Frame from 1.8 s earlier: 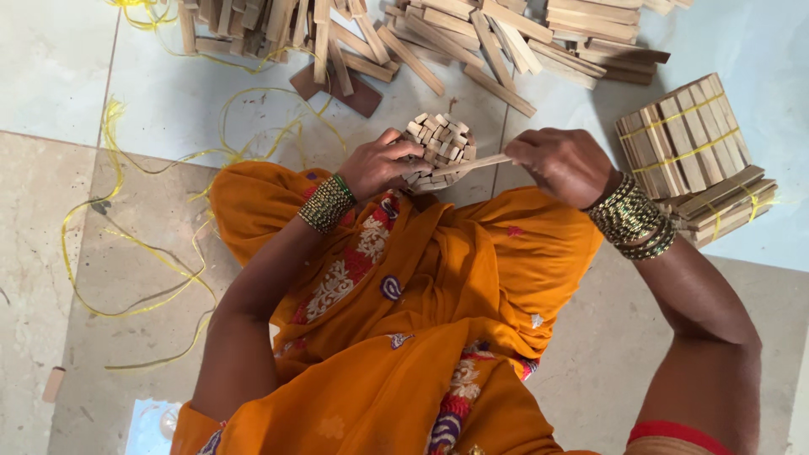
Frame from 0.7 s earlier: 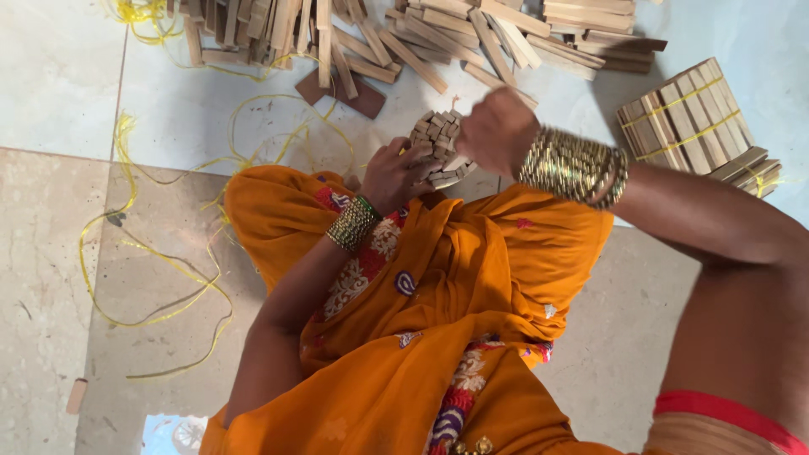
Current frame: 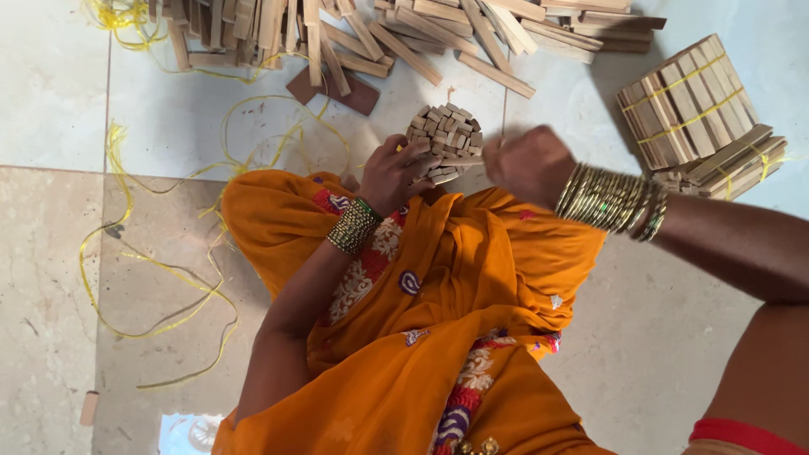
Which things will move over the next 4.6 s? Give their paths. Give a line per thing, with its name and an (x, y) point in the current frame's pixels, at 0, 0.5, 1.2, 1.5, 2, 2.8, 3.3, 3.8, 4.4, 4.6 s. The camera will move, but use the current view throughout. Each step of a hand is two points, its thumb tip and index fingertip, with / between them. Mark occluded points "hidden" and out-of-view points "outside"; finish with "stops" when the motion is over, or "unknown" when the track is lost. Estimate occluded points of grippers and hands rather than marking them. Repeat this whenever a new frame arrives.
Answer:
flat wooden stick: (474, 162) (469, 152) (457, 158) (471, 153) (476, 154) (478, 161) (469, 167) (493, 138) (487, 151) (487, 148)
left hand: (428, 186)/(436, 159) (444, 192)/(442, 156) (438, 187)/(433, 166) (437, 186)/(435, 167) (434, 189)/(441, 167) (419, 156)/(415, 160) (419, 166)/(421, 141) (420, 168)/(418, 163) (423, 168)/(415, 165) (427, 162)/(420, 158)
right hand: (503, 166)/(508, 166) (495, 136)/(507, 134) (484, 158)/(491, 161) (491, 140)/(474, 140) (525, 158)/(484, 143) (526, 174)/(485, 152) (509, 176)/(474, 158) (546, 147)/(503, 128) (539, 161)/(496, 139) (539, 159)/(497, 139)

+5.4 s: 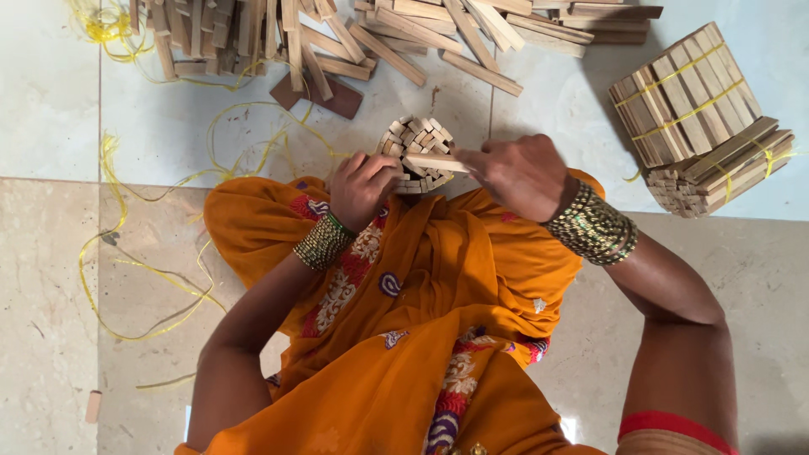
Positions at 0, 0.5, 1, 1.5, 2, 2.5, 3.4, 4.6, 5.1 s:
flat wooden stick: (449, 163) (438, 170) (440, 178) (442, 185) (445, 187) (441, 187) (429, 184) (414, 166) (436, 176)
left hand: (398, 179)/(396, 174) (397, 182)/(398, 177) (399, 185)/(397, 177) (392, 195)/(408, 177) (391, 199)/(406, 184) (392, 194)/(405, 182) (397, 191)/(404, 178) (383, 188)/(402, 172) (403, 201)/(413, 178)
right hand: (474, 168)/(456, 152) (463, 172)/(451, 167) (407, 175)/(414, 175) (484, 204)/(459, 179) (484, 211)/(461, 179) (475, 210)/(455, 184) (454, 196)/(457, 191) (441, 173)/(448, 173) (475, 195)/(466, 181)

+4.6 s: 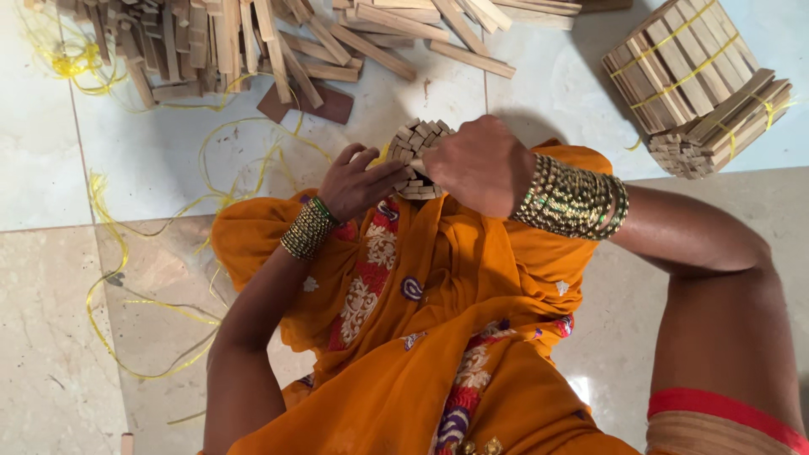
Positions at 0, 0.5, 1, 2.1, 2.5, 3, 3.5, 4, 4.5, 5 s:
flat wooden stick: (421, 166) (445, 174) (440, 179) (451, 185) (468, 136) (459, 164) (493, 170) (482, 178) (490, 175) (488, 181)
left hand: (387, 189)/(405, 171) (409, 200)/(417, 176) (390, 185)/(407, 175) (396, 195)/(402, 172) (416, 189)/(414, 167) (404, 158)/(394, 117) (406, 173)/(404, 170) (405, 167)/(396, 167) (401, 170)/(395, 166) (403, 186)/(399, 177)
right hand: (449, 169)/(455, 168) (485, 186)/(476, 174) (476, 185)/(476, 178) (495, 197)/(472, 180) (495, 158)/(496, 146) (439, 168)/(435, 159) (469, 171)/(469, 160) (456, 179)/(457, 166) (463, 178)/(465, 166) (459, 183)/(459, 176)

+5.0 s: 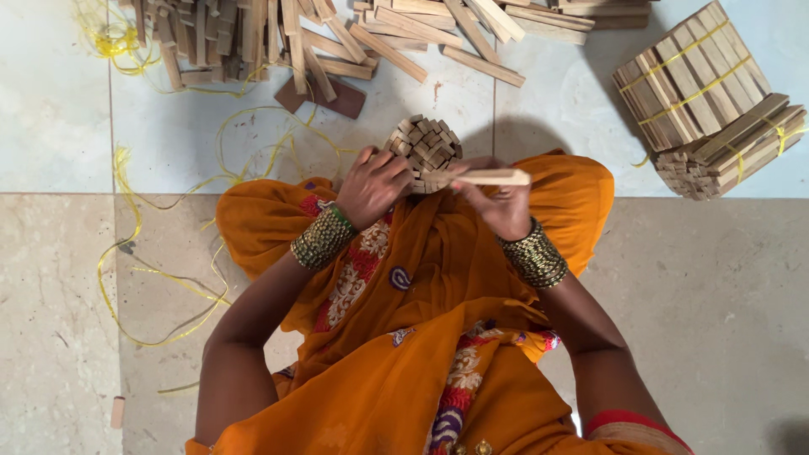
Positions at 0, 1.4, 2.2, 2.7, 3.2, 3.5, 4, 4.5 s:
flat wooden stick: (480, 177) (470, 183) (446, 89) (486, 110) hidden hidden hidden hidden
flat wooden stick: hidden hidden (424, 36) (416, 37) (449, 78) (492, 64) (473, 134) (455, 137)
flat wooden stick: (483, 66) (483, 66) (483, 66) (483, 66) (493, 83) (476, 90) stops
round bundle of wooden sticks: (423, 153) (421, 154) (423, 164) (429, 172) (428, 166) (427, 161) (419, 152) (420, 153)
left hand: (405, 183)/(402, 175) (406, 194)/(404, 168) (402, 205)/(412, 183) (407, 209)/(421, 191) (410, 206)/(421, 187) (405, 197)/(418, 184) (408, 186)/(411, 169) (408, 186)/(411, 170)
right hand: (457, 182)/(458, 175) (459, 181)/(464, 173) (442, 90)/(442, 68) (412, 53)/(405, 22) (429, 80)/(439, 57) (474, 45)/(473, 37) (475, 111)/(450, 122) (455, 120)/(433, 130)

